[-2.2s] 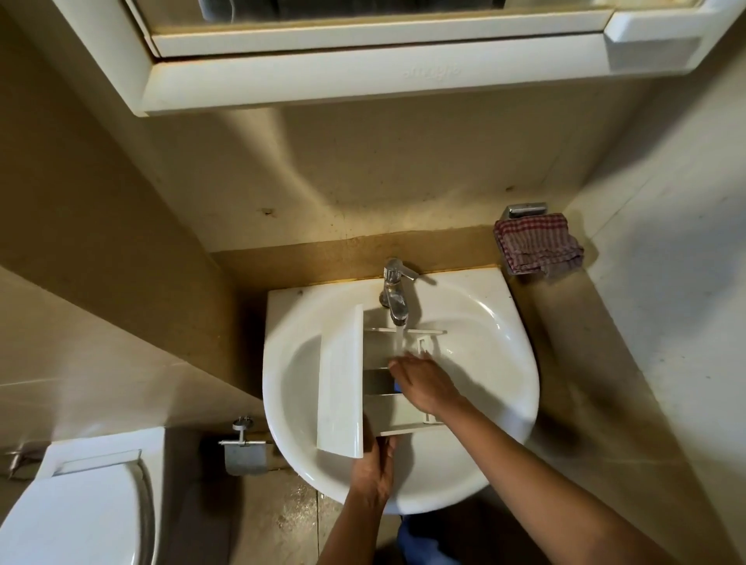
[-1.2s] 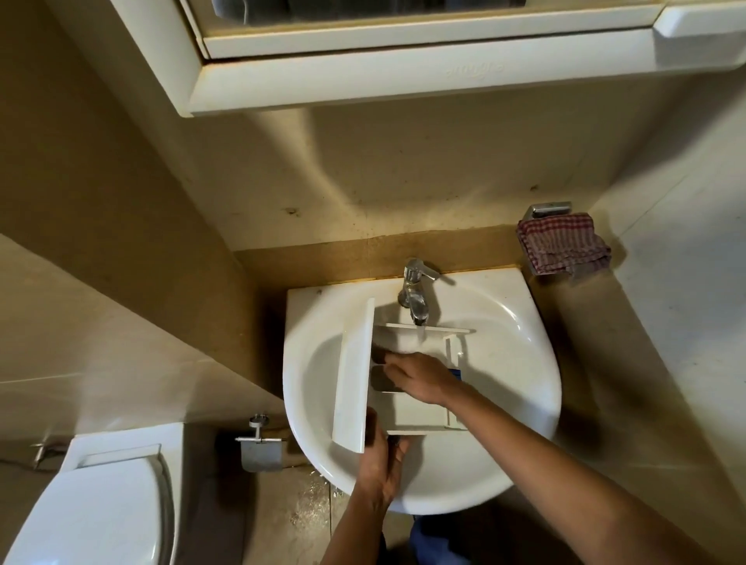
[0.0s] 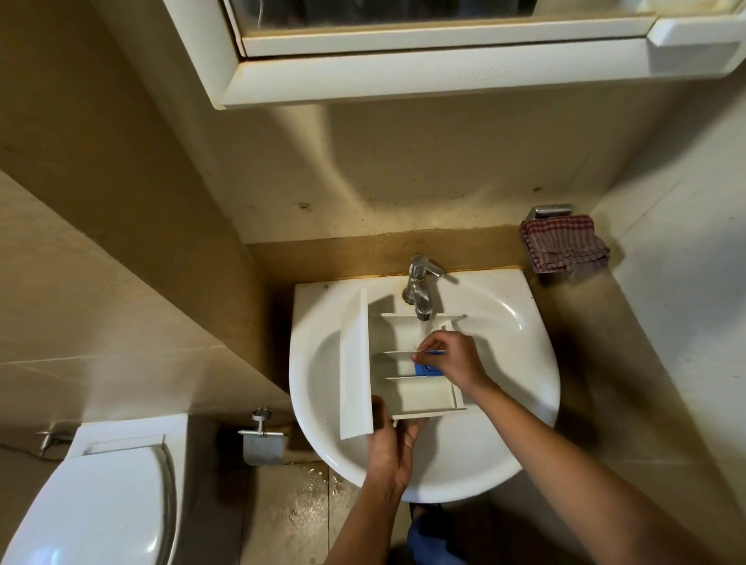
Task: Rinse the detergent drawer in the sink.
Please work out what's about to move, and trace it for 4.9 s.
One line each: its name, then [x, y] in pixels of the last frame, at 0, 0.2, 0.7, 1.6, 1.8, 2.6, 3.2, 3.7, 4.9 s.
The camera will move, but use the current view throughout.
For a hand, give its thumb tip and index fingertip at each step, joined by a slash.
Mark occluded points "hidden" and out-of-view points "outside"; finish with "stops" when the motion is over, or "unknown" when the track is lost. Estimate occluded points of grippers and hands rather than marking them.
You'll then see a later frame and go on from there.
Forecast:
white detergent drawer with blue insert: [399, 366] [401, 369] [414, 371] [409, 374] [404, 374] [413, 368] [421, 367] [419, 371] [421, 378]
left hand: [379, 397]/[388, 391] [392, 389]/[395, 393] [401, 389]/[412, 385] [399, 394]/[415, 392] [385, 394]/[403, 393] [411, 403]/[425, 416] [380, 361]/[365, 394] [386, 364]/[394, 382] [398, 380]/[386, 378]
right hand: [411, 360]/[421, 356] [429, 352]/[440, 349] [462, 351]/[459, 341] [382, 375]/[374, 361] [417, 363]/[401, 350] [454, 343]/[461, 353] [460, 339]/[464, 344] [460, 342]/[471, 334] [421, 346]/[440, 329]

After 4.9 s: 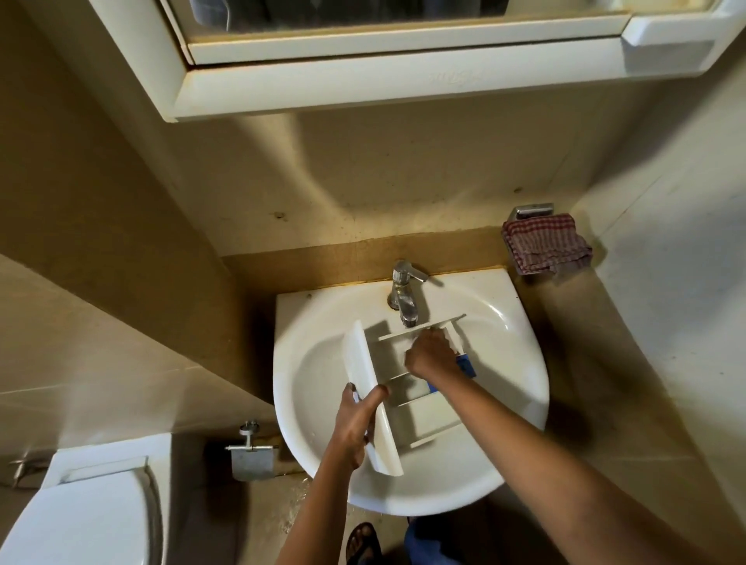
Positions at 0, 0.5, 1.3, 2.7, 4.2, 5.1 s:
white detergent drawer with blue insert: [410, 387] [408, 384] [387, 394] [365, 402] [409, 386] [408, 386]
left hand: [386, 391]/[375, 388] [381, 385]/[367, 387] [380, 380]/[355, 402] [348, 403]/[326, 424] [423, 427]/[408, 436] [429, 430]/[415, 424]
right hand: [409, 352]/[428, 334] [417, 352]/[423, 355] [433, 348]/[426, 336] [425, 355]/[417, 357] [432, 357]/[432, 321] [420, 406]/[418, 395]

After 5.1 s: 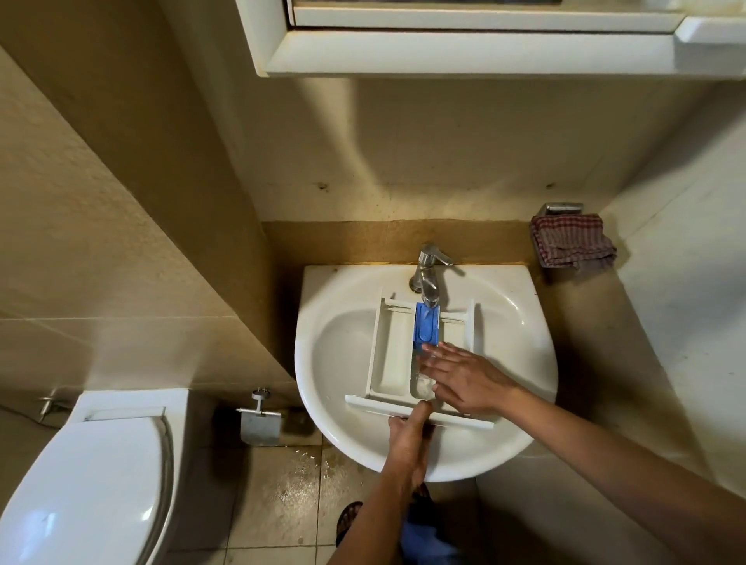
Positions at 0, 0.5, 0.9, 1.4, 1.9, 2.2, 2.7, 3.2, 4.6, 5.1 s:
white detergent drawer with blue insert: [422, 363] [421, 364] [422, 364] [402, 388] [393, 387] [402, 380] [409, 354] [406, 339] stops
left hand: [439, 405]/[425, 401] [435, 407]/[431, 406] [432, 398]/[431, 407] [415, 391]/[411, 412] [430, 399]/[389, 418] [429, 386]/[395, 406] [425, 383]/[400, 387] [419, 374]/[400, 383] [400, 366]/[391, 372] [403, 368]/[395, 380]
right hand: [432, 383]/[429, 374] [427, 387]/[446, 389] [426, 396]/[435, 395] [408, 387]/[407, 391] [434, 327]/[427, 319] [437, 315]/[429, 305] [439, 326]/[444, 294] [416, 365]/[413, 339] [404, 379]/[374, 368] [392, 378]/[362, 373]

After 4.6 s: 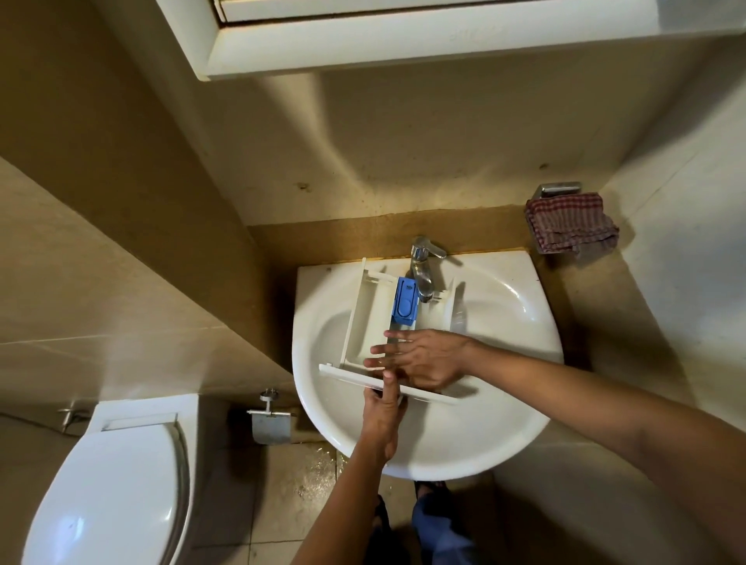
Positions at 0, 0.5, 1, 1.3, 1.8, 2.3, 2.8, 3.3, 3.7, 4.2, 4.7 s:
white detergent drawer with blue insert: [396, 335] [396, 337] [395, 338] [394, 342] [379, 370] [381, 381] [370, 368] [394, 366] [401, 348] [432, 349] [425, 366]
left hand: [394, 365]/[390, 370] [396, 368]/[393, 377] [402, 377]/[392, 384] [409, 379]/[391, 390] [398, 391]/[392, 405] [402, 387]/[395, 403] [399, 353]/[374, 385] [384, 344]/[385, 372] [412, 355]/[421, 348] [385, 309]/[389, 318] [372, 309]/[392, 324]
right hand: [402, 376]/[371, 367] [389, 376]/[360, 372] [459, 364]/[457, 369] [424, 378]/[421, 366] [423, 383]/[410, 372] [424, 368]/[430, 333] [442, 351]/[440, 343] [446, 369]/[437, 373] [482, 316]/[451, 330] [473, 301]/[468, 318] [460, 301]/[462, 314]

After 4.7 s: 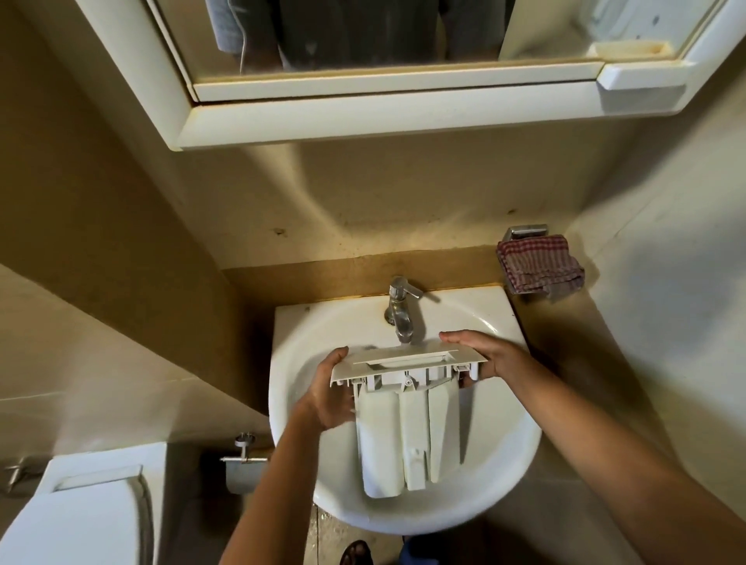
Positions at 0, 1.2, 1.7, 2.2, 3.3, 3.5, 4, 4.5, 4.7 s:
white detergent drawer with blue insert: [407, 409] [375, 423] [377, 422] [379, 422] [356, 418] [352, 421] [353, 411] [390, 413] [392, 432]
left hand: [352, 352]/[372, 366] [399, 348]/[409, 368] unknown
right hand: [440, 340]/[442, 353] [407, 345]/[400, 363] unknown

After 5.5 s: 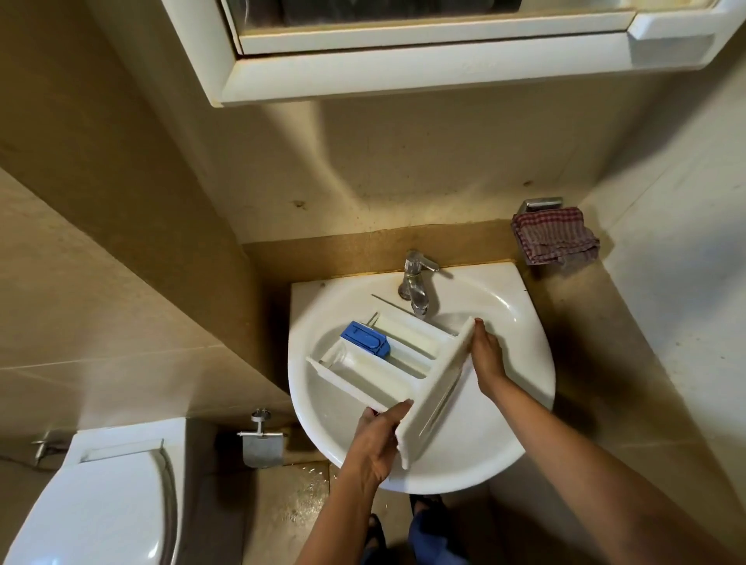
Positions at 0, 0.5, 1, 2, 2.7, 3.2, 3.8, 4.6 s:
white detergent drawer with blue insert: [402, 366] [395, 353] [406, 362] [405, 359] [449, 387] [427, 369] [427, 351] [424, 348]
left hand: [417, 409]/[408, 404] [415, 395]/[392, 392] [392, 375]/[401, 384] [394, 379]/[396, 378] [410, 387]/[435, 402] [422, 369]/[430, 397] [425, 334]/[423, 366] [326, 344]/[376, 365]
right hand: [477, 318]/[462, 326] [457, 335]/[456, 336] [474, 344]/[467, 340] [464, 324]/[460, 325] [483, 323]/[483, 327] [467, 329]/[475, 304] [460, 308]/[464, 309] [459, 303]/[464, 296]

